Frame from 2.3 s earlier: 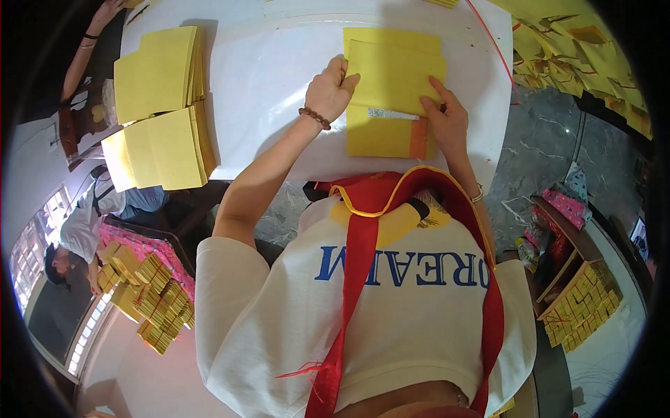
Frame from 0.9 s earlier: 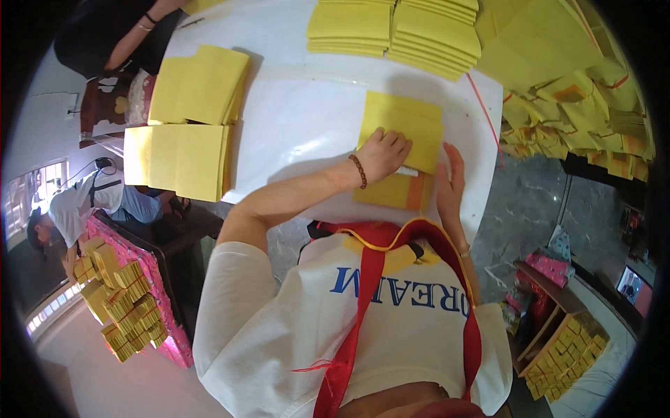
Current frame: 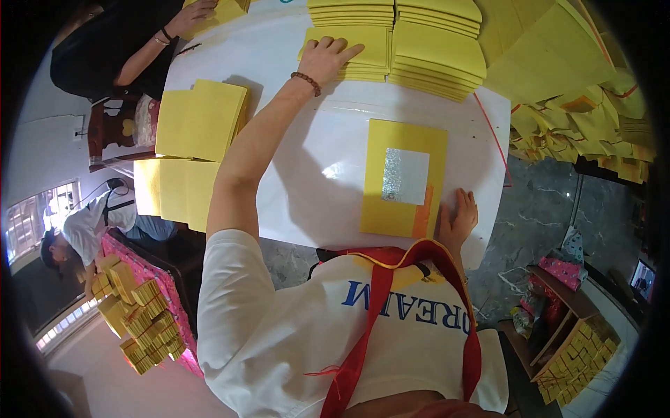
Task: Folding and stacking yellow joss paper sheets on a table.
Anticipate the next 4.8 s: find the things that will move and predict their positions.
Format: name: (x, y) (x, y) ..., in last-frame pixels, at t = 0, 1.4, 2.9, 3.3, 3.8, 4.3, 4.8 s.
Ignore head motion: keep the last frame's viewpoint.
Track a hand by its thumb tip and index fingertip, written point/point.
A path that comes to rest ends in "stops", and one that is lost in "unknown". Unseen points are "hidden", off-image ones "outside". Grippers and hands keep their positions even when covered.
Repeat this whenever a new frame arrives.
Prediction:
left hand: (337, 57)/(362, 44) (381, 225)/(391, 216) (378, 211)/(384, 197) (362, 197)/(378, 189) (365, 183)/(365, 161) (366, 184)/(365, 150) (407, 201)/(416, 174)
right hand: (445, 207)/(459, 192) (434, 200)/(432, 190) (435, 207)/(433, 195) (440, 210)/(435, 198) (425, 194)/(433, 180) stops

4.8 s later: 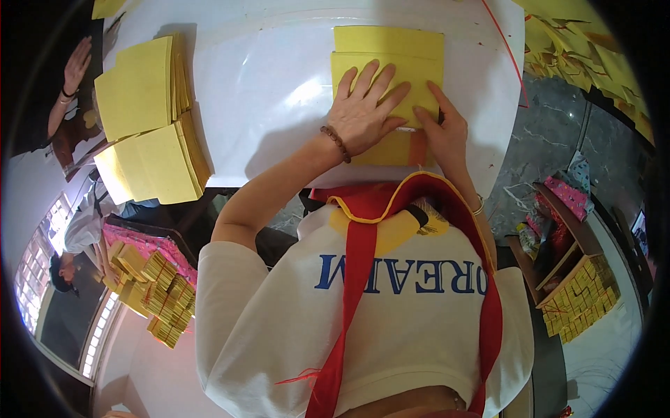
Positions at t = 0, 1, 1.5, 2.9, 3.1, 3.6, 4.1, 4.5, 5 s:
yellow joss paper bundle: (387, 91) (388, 77) (348, 23) outside stops
yellow joss paper bundle: (390, 152) (390, 152) (390, 152) (390, 152) (390, 152) (389, 87) (387, 86) stops
left hand: (400, 120)/(409, 86) (373, 121)/(392, 88) (297, 39)/(330, 11) (300, 28)/outside (334, 99)/(340, 67) (354, 122)/(332, 86) (376, 154)/(385, 138) (376, 142)/(374, 137) (374, 132)/(372, 125)
right hand: (417, 110)/(428, 86) (388, 113)/(395, 80) (492, 113)/(485, 98) outside (545, 344)/(549, 326) (440, 108)/(445, 83) (435, 111)/(433, 88) (436, 105)/(433, 84) (439, 103)/(434, 84)

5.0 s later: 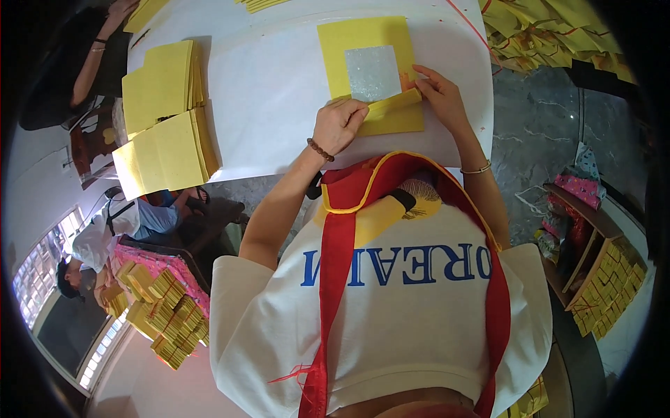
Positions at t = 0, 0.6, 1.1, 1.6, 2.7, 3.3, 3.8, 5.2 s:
yellow joss paper bundle: (371, 72) (370, 71) (371, 69) (370, 70) (369, 49) (372, 50) (367, 48) (367, 51)
left hand: (364, 112)/(362, 109) (363, 107)/(361, 106) (353, 127)/(349, 89) (331, 98)/(339, 85) (334, 58)/(327, 64) (333, 56)/(324, 57) (328, 54)/(317, 43) (364, 81)/(361, 45)
right hand: (419, 82)/(412, 68) (419, 82)/(413, 70) (412, 98)/(410, 92) (419, 94)/(409, 77) (408, 56)/(412, 60) (407, 54)/(414, 57) (405, 53)/(413, 59) (369, 71)/(367, 45)

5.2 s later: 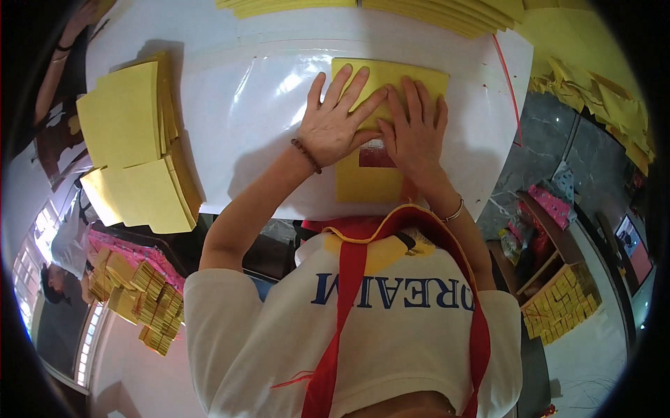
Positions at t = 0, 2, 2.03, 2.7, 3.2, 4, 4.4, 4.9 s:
yellow joss paper bundle: (387, 98) outside outside outside outside hidden hidden hidden
yellow joss paper bundle: (373, 176) (373, 176) (373, 176) (373, 176) (373, 176) (373, 176) (389, 144) (389, 137)
left hand: (374, 135)/(384, 94) (230, 10)/outside outside outside outside (335, 154)/(327, 121) (369, 192)/(383, 174) (365, 164)/(363, 156)

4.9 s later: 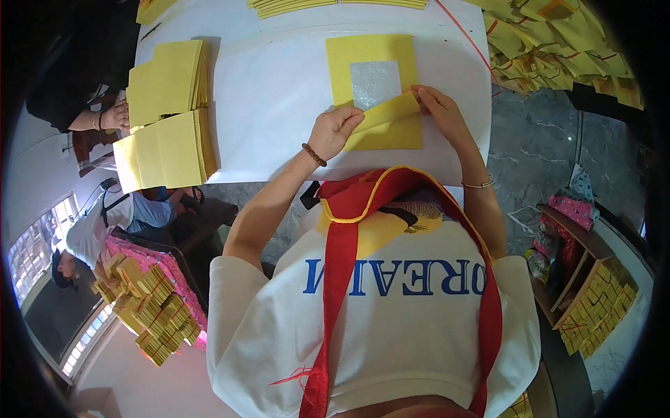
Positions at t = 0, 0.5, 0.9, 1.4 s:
left hand: (359, 118)/(358, 116) (356, 113)/(356, 115) (355, 111)/(354, 114) (344, 121)/(340, 81)
right hand: (422, 91)/(410, 91) (415, 119)/(413, 94) (418, 112)/(417, 92) (419, 112)/(413, 100)

